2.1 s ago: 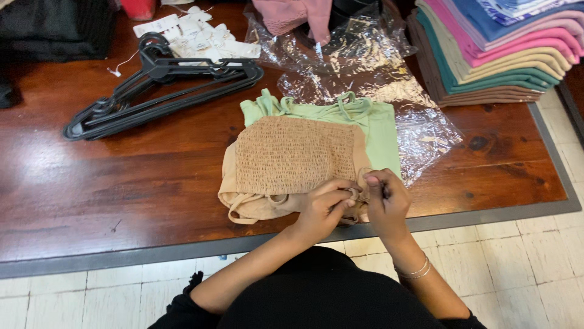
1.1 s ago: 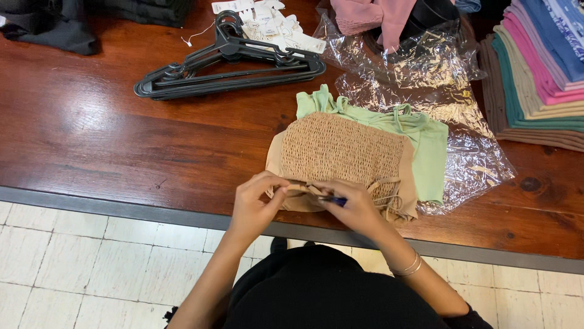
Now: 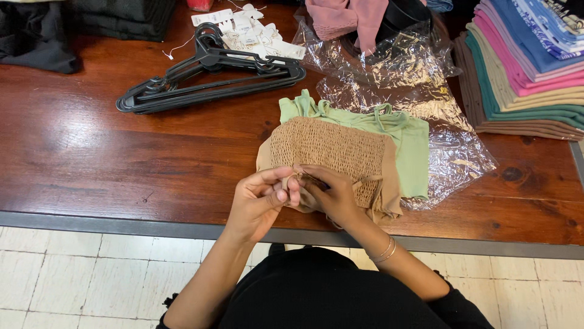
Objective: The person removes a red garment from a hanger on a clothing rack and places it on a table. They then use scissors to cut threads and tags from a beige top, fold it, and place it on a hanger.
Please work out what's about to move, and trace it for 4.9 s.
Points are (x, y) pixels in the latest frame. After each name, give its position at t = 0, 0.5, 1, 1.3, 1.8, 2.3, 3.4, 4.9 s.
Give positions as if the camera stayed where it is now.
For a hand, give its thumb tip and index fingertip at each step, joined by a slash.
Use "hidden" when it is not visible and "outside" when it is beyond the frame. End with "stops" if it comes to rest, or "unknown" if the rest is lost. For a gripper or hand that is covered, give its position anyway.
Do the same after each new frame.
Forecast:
blue thread snips: (317, 183) (316, 172) (340, 165) (335, 163) (328, 182) (342, 177) (334, 168) (460, 174)
thin beige cord piece: (335, 221) (332, 220) (336, 216) (337, 215) hidden hidden (342, 212) (494, 219)
left hand: (287, 194)/(290, 169) (282, 182)/(279, 146) (287, 167)/(292, 176) (290, 172)/(294, 182) (304, 179)/(310, 185) (306, 178)/(314, 183) (248, 142)/(251, 145) (242, 189)/(246, 188)
right hand: (300, 181)/(300, 171) (296, 177)/(295, 169) (325, 170)/(318, 167) (336, 171)/(323, 150) (332, 194)/(328, 171) (351, 190)/(341, 169) (307, 171)/(319, 170) (462, 183)/(473, 166)

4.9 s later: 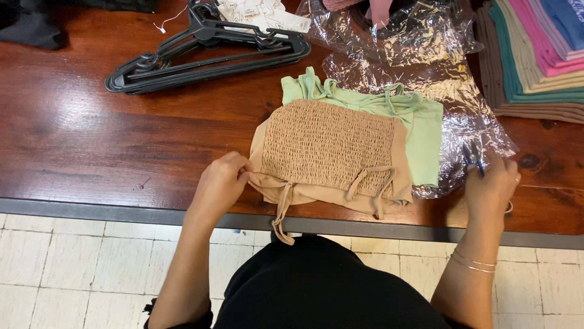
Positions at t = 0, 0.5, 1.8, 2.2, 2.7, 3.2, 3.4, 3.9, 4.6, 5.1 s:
beige bow top: (330, 154) (327, 157) (336, 161) (336, 159) (335, 158) (335, 157) (334, 158) (340, 165) (337, 174) (336, 179)
thin beige cord piece: (508, 207) (498, 202) stops
left hand: (244, 174)/(248, 174) (288, 127)/(289, 118) (283, 192)/(290, 195) (316, 162)/(313, 157) (274, 127)/(273, 124) (213, 160)/(214, 167) (290, 117)/(291, 114) (332, 158)/(341, 145) (307, 229)/(312, 220) (303, 136)/(309, 132)
right hand: (475, 168)/(488, 150) (389, 133)/(388, 116) (408, 191)/(396, 192) (365, 161)/(368, 158) (364, 157)/(363, 154) (374, 127)/(372, 121) (363, 112)/(364, 97) (375, 169)/(379, 153) (379, 224)/(384, 219) (407, 135)/(407, 123)

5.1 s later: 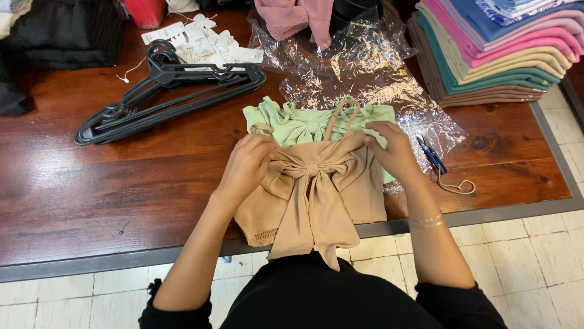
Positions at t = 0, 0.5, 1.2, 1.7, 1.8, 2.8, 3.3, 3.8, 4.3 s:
blue thread snips: (432, 155) (432, 155) (432, 155) (432, 155) (432, 155) (432, 155) (432, 155) (430, 152) (425, 143)
left hand: (272, 155)/(277, 150) (291, 165)/(290, 166) (272, 178)/(279, 188) (276, 152)/(278, 153) (311, 155)/(314, 156) (345, 226)/(351, 210) (343, 217)/(341, 211) (351, 189)/(356, 187) (350, 154)/(346, 153)
right hand: (367, 139)/(365, 128) (359, 143)/(357, 137) (363, 155)/(362, 159) (375, 207)/(374, 203) (370, 224)/(372, 219) (360, 219)/(364, 218) (382, 218)/(380, 216) (431, 177)/(428, 173) (425, 156)/(428, 150)

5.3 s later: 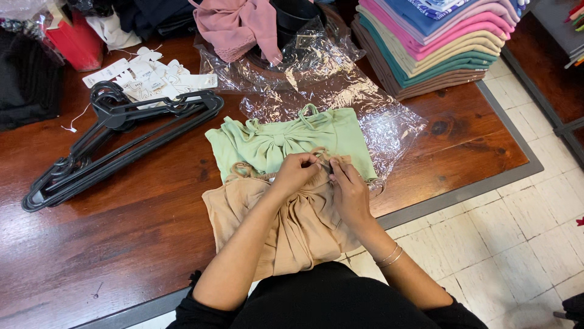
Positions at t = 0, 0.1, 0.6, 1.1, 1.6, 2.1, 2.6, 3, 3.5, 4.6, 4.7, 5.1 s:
blue thread snips: (330, 168) (329, 168) (351, 166) (350, 157) (343, 167) (337, 178) (338, 174) (337, 175) (338, 174) (350, 179) (332, 188) (275, 213)
left hand: (321, 165)/(324, 164) (321, 165)/(323, 164) (324, 167)/(325, 163) (326, 168)/(321, 173) (331, 170)/(324, 175) (328, 169)/(321, 175) (327, 170)/(324, 174) (328, 169)/(324, 174) (329, 169)/(324, 175) (241, 191)/(243, 182) (241, 199)/(243, 196) (239, 223)/(242, 227)
right hand: (332, 175)/(332, 161) (332, 175)/(331, 161) (345, 168)/(349, 150) (340, 164)/(337, 153) (350, 173)/(339, 159) (341, 184)/(342, 178) (341, 179)/(343, 174) (342, 178)/(341, 174) (342, 177)/(340, 175) (338, 178)/(336, 174) (318, 188)/(316, 182) (285, 214)/(276, 205)

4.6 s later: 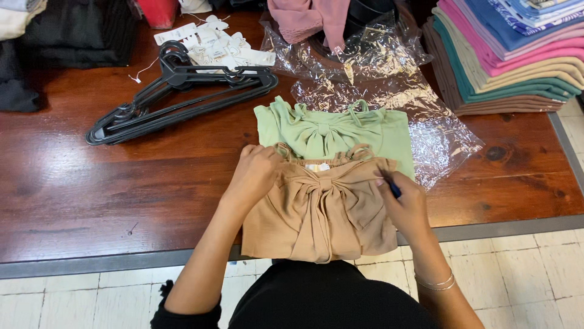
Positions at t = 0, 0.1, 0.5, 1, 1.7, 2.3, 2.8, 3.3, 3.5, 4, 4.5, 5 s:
blue thread snips: (390, 183) (371, 187) (310, 197) (293, 206) (290, 207) (290, 206) (288, 206) (288, 206) (289, 206) (288, 205) (288, 204) (294, 205)
left hand: (275, 171)/(278, 162) (275, 177)/(277, 176) (270, 199)/(272, 204) (278, 207)/(277, 212) (278, 208)/(278, 213) (278, 206)/(275, 215) (278, 206)/(275, 215) (277, 206)/(274, 216) (277, 207)/(274, 218) (277, 208)/(275, 216) (277, 207)/(275, 216) (280, 213)/(277, 220)
right hand: (376, 179)/(374, 175) (354, 184)/(353, 178) (316, 201)/(308, 191) (300, 210)/(296, 199) (297, 211)/(295, 203) (296, 209)/(292, 202) (294, 207)/(289, 200) (296, 208)/(291, 201) (296, 207)/(292, 201) (296, 207)/(292, 202) (295, 206)/(291, 200) (279, 204)/(276, 197)

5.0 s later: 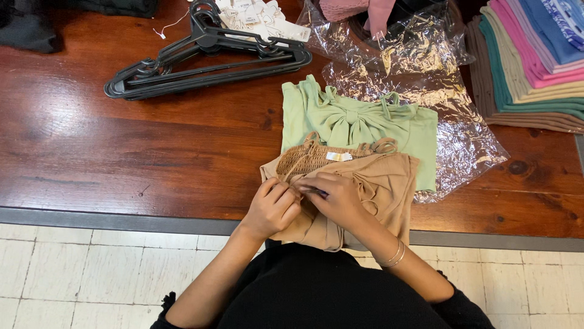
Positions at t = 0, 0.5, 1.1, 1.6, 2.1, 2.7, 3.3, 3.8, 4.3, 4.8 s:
beige bow top: (339, 196) (339, 197) (337, 196) (340, 198) (338, 196) (347, 200) (356, 200) stops
blue thread snips: (316, 191) (344, 203) (327, 190) (324, 177) (322, 193) (318, 179) (318, 182) (320, 184) (321, 183) (325, 184)
left hand: (302, 197)/(296, 203) (295, 185)/(297, 182) (294, 173)/(293, 172) (304, 173)/(302, 184) (294, 165)/(277, 146) (299, 174)/(303, 175) (308, 178)/(310, 174) (310, 178)/(310, 174) (313, 182)/(315, 182) (315, 185)/(314, 183)
right hand: (300, 188)/(298, 180) (335, 205)/(336, 203) (332, 196)/(321, 182) (325, 187)/(323, 167) (307, 195)/(310, 186) (317, 187)/(314, 166) (322, 189)/(319, 173) (325, 189)/(318, 177) (327, 191)/(321, 174) (331, 188)/(322, 177)

